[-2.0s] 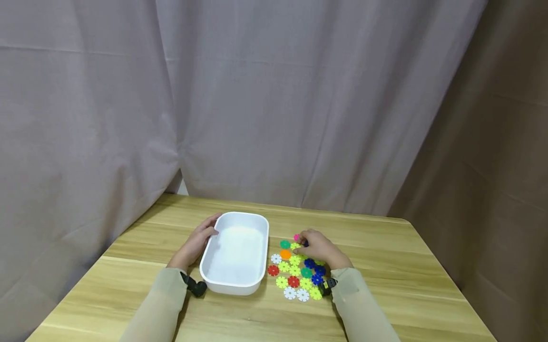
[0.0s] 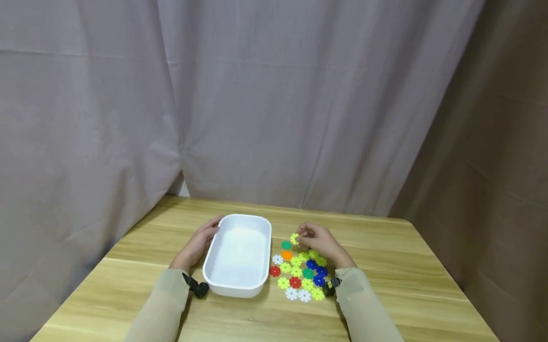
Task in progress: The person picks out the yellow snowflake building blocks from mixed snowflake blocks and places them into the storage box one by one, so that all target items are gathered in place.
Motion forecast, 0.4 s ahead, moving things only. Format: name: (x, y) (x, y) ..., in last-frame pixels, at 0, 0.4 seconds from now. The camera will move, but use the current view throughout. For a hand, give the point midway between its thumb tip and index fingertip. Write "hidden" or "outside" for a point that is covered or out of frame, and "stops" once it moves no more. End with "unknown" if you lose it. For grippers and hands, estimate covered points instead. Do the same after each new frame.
yellow snowflake block: (295, 238) (282, 223)
right hand: (305, 235) (294, 220)

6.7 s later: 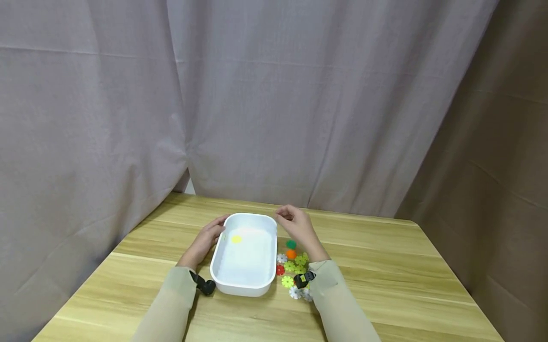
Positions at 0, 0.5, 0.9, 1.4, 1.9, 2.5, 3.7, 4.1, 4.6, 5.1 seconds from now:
yellow snowflake block: hidden (318, 253) (318, 253) (318, 253) (318, 253) (318, 252) (319, 248) (321, 246) (314, 234) (289, 231)
right hand: (284, 213) (301, 221) (316, 229) (327, 247) (327, 250) (327, 251) (329, 247) (330, 242) (323, 231) (299, 228)

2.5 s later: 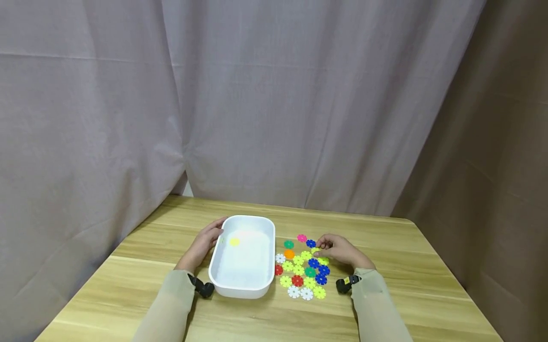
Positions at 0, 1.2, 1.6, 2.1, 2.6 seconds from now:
yellow snowflake block: (316, 252) (317, 248) (318, 245) (312, 234) (286, 231)
right hand: (324, 251) (327, 247) (328, 241) (321, 230) (297, 228)

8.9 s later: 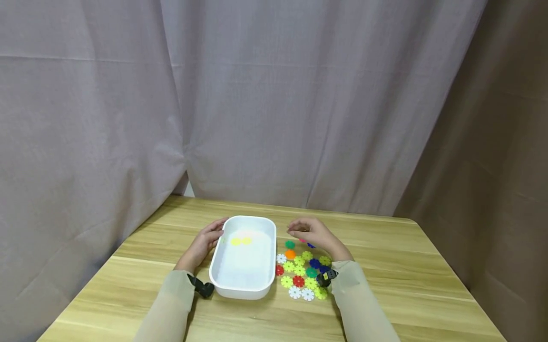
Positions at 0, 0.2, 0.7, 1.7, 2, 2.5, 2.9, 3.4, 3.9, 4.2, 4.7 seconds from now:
right hand: (298, 229) (305, 234) (316, 246) (317, 252) stops

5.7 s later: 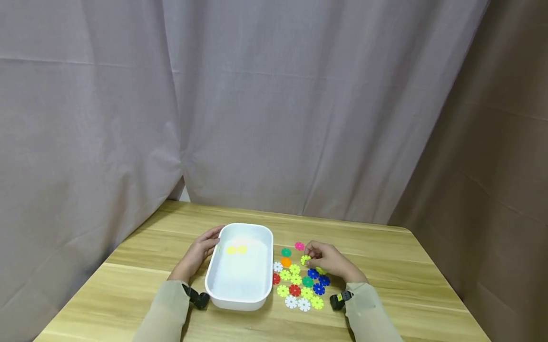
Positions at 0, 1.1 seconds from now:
yellow snowflake block: (306, 259) (296, 244)
right hand: (314, 258) (304, 242)

